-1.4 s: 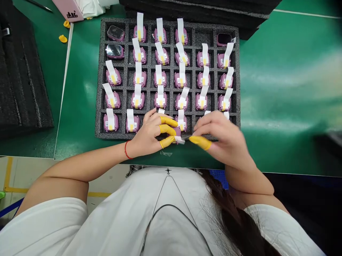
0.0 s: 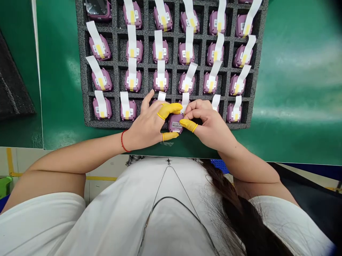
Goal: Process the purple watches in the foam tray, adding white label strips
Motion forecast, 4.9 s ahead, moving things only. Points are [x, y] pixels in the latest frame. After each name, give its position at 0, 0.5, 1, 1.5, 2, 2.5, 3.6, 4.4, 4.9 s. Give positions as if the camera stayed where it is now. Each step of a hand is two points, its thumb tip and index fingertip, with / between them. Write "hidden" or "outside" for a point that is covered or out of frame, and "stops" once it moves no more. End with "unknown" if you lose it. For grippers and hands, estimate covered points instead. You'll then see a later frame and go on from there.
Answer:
purple watch with label strip: [175, 124] [175, 124] [176, 123] [176, 122] outside hidden outside stops
purple watch with label strip: outside outside outside outside outside hidden [172, 119] [177, 121] [178, 121]
left hand: [180, 133]/[180, 110] [180, 132]/[180, 110] [175, 137]/[182, 105] [173, 130]/[181, 116] outside outside [175, 125]/[178, 102] [176, 123]/[177, 123] [176, 123]/[177, 124]
right hand: [181, 121]/[183, 126] [181, 121]/[183, 126] [174, 122]/[181, 114] [193, 101]/[194, 105] [225, 92]/[222, 101] [213, 98]/[213, 103] [177, 116]/[173, 117] [178, 126]/[177, 127] [179, 125]/[178, 126]

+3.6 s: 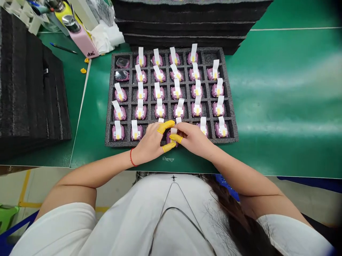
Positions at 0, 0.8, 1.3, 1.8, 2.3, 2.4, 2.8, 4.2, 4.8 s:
left hand: [173, 142]/[172, 124] [173, 140]/[174, 140] [173, 140]/[174, 141] [173, 139]/[172, 139] [173, 144]/[171, 138] [173, 145]/[173, 130] [174, 145]/[173, 128] [175, 147]/[174, 127] [165, 147]/[176, 129]
right hand: [173, 135]/[171, 136] [173, 142]/[173, 143] [175, 141]/[174, 142] [180, 140]/[178, 143] [180, 134]/[184, 137] [178, 135]/[181, 137] [176, 136]/[176, 140] [176, 132]/[177, 132] [177, 124]/[179, 130]

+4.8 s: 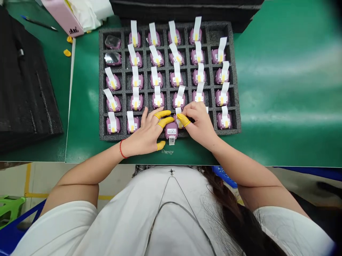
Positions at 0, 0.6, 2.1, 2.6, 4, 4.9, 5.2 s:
purple watch with label strip: [172, 131] [172, 129] [215, 36] stops
purple watch with label strip: [113, 41] [113, 41] hidden [103, 35] [171, 125] stops
left hand: [164, 139]/[175, 121] [173, 139]/[175, 120] [203, 15]/[196, 11] [111, 39]/[104, 37] [170, 130]/[170, 128] [171, 132]/[171, 133] [171, 131]/[170, 133]
right hand: [177, 115]/[179, 121] [186, 113]/[187, 119] [225, 94]/[218, 100] [206, 100]/[201, 106] [176, 128]/[174, 134] [177, 130]/[173, 134] [178, 130]/[172, 132]

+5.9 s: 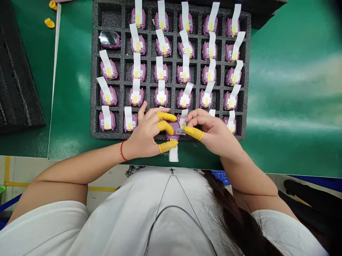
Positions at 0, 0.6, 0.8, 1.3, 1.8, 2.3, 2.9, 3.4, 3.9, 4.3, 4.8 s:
purple watch with label strip: [173, 130] [172, 130] [172, 130] [173, 130] [173, 130] [177, 133] [116, 13] [106, 7] [109, 18] stops
purple watch with label strip: [110, 39] [110, 39] [110, 39] [110, 39] [110, 39] [110, 39] [110, 39] [110, 39] [105, 44] [139, 68] [177, 134]
left hand: [175, 140]/[171, 135] [176, 139]/[177, 111] [176, 139]/[177, 113] [176, 138]/[177, 113] [167, 143]/[176, 117] [175, 139]/[180, 125] [117, 22]/outside [110, 9]/outside [111, 48]/[108, 38] [138, 62]/[144, 56] [178, 136]/[181, 129]
right hand: [186, 130]/[189, 133] [179, 129]/[181, 134] [179, 129]/[181, 134] [179, 129]/[181, 135] [172, 130]/[177, 122] [191, 114]/[190, 120] [203, 108]/[200, 113] [203, 108]/[201, 113] [199, 112]/[196, 116] [196, 115]/[193, 116] [183, 129]/[183, 131]

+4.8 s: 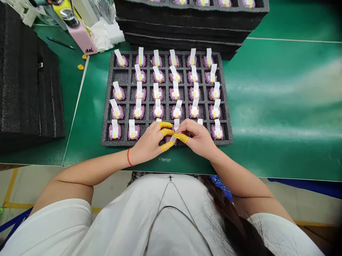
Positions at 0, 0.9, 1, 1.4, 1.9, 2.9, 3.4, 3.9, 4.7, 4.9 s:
left hand: [173, 142]/[175, 135] [170, 140]/[173, 141] [170, 140]/[172, 141] [171, 146]/[173, 137] [172, 144]/[172, 129] stops
right hand: [176, 135]/[176, 136] [174, 141]/[172, 145] [176, 143]/[173, 148] [177, 134]/[182, 138] [174, 136]/[176, 141] [174, 137]/[175, 141] [180, 128]/[182, 131] [175, 136]/[176, 140] stops

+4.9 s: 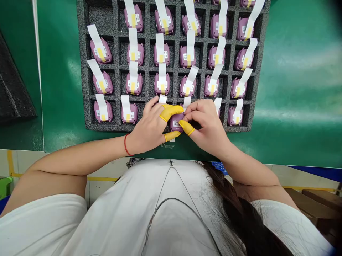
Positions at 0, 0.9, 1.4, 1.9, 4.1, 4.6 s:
purple watch with label strip: [177, 123] [175, 125] [176, 126] [93, 16] hidden hidden
black foam grid tray: [173, 53] [173, 53] [173, 53] [171, 70] hidden hidden
left hand: [180, 130]/[182, 112] [168, 136]/[179, 110] [183, 131]/[182, 122] outside unknown
right hand: [182, 122]/[183, 127] [170, 120]/[180, 118] [220, 90]/[218, 92] [257, 71]/[251, 65] unknown

